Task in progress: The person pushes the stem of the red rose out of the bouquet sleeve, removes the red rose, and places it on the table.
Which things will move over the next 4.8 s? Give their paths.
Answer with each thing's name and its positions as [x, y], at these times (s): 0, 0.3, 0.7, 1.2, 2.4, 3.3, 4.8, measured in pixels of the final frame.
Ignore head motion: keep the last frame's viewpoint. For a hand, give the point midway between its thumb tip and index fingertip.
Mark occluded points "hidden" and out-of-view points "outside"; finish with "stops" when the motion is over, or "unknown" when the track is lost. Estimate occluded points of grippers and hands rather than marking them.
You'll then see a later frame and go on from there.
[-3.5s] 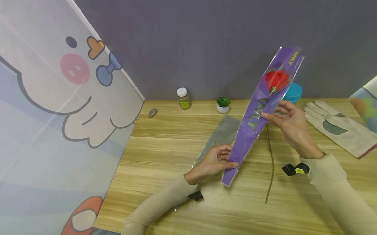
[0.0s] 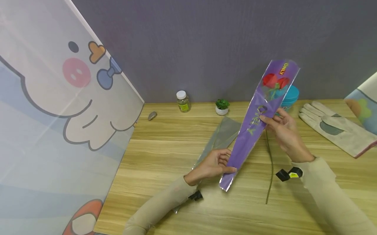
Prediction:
purple bouquet sleeve: [254, 120] [255, 119] [254, 119] [254, 119] [252, 122] [249, 124] [249, 125]
left hand: [237, 169] [238, 170] [240, 163] [243, 159] [242, 157] stops
right hand: [267, 112] [267, 110] [265, 111] [264, 112] [257, 120] [251, 126] [249, 131]

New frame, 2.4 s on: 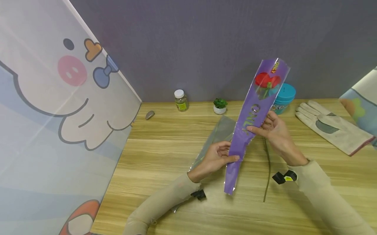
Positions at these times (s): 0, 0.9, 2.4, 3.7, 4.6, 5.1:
large red rose with leaves: [258, 104] [255, 104] [258, 99] [264, 91] [264, 90] [261, 95]
left hand: [240, 156] [240, 154] [239, 156] [242, 165] [243, 139] [245, 143]
right hand: [256, 119] [249, 125] [248, 130] [263, 107] [261, 108] [259, 113]

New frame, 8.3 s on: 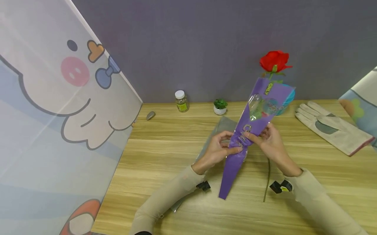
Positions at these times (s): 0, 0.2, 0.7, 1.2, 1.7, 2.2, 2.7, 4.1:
purple bouquet sleeve: [246, 133] [247, 132] [246, 133] [245, 132] [243, 136] [241, 136] [239, 138] [242, 146]
large red rose with leaves: [263, 98] [264, 96] [262, 94] [263, 95] [259, 100] [256, 102] [254, 105] [262, 112]
left hand: [241, 146] [242, 149] [242, 152] [244, 142] [244, 142] [241, 142] [238, 145] [241, 154]
right hand: [250, 127] [253, 125] [256, 121] [254, 123] [251, 127] [255, 122] [275, 103] [276, 90]

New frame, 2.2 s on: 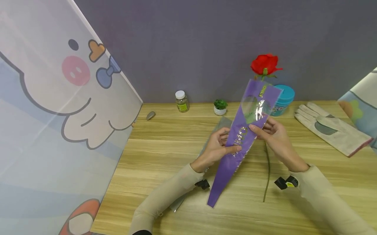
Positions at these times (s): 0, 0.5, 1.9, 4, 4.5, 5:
purple bouquet sleeve: [241, 136] [239, 138] [242, 146] [205, 159] stops
large red rose with leaves: [256, 102] [255, 105] [262, 112] hidden [302, 135] [290, 146]
left hand: [241, 142] [239, 145] [241, 154] [209, 146] stops
right hand: [256, 122] [275, 103] [276, 90] unknown

